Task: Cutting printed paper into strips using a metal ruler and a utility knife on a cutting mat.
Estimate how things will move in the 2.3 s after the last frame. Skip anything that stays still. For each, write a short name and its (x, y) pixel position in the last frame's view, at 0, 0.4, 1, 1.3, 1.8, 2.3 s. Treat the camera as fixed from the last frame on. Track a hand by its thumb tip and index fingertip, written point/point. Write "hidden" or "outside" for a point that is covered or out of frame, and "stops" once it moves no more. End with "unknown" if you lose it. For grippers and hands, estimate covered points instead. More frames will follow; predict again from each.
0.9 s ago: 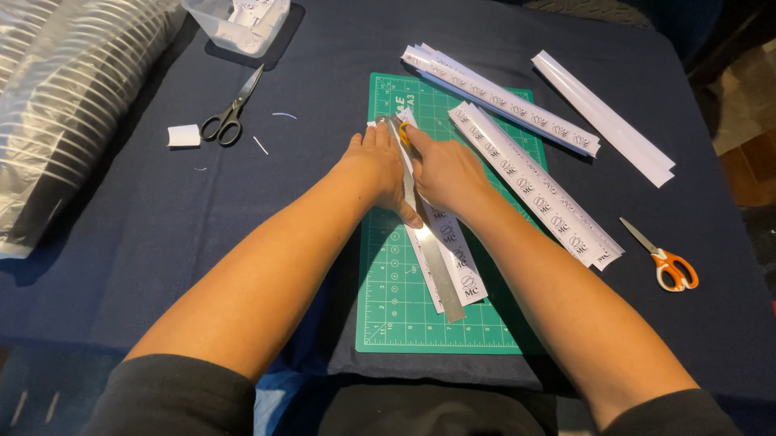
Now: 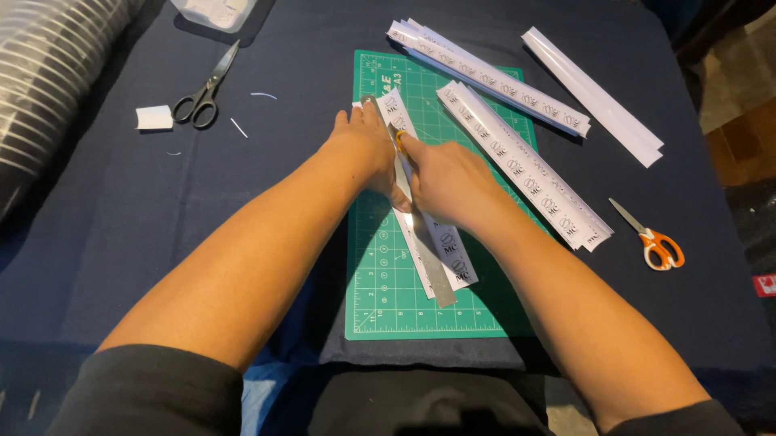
yellow and black utility knife: (400, 142) (420, 191) (455, 274) (467, 307) (486, 334) (531, 246)
left hand: (399, 185)/(379, 115) (418, 218)/(378, 125) (416, 218)/(384, 115) (415, 218)/(383, 116) (413, 219)/(384, 114) (409, 209)/(383, 144)
right hand: (419, 172)/(406, 154) (444, 231)/(425, 192) (479, 325)/(459, 271) (493, 370)/(476, 306) (515, 391)/(495, 325) (538, 278)/(547, 245)

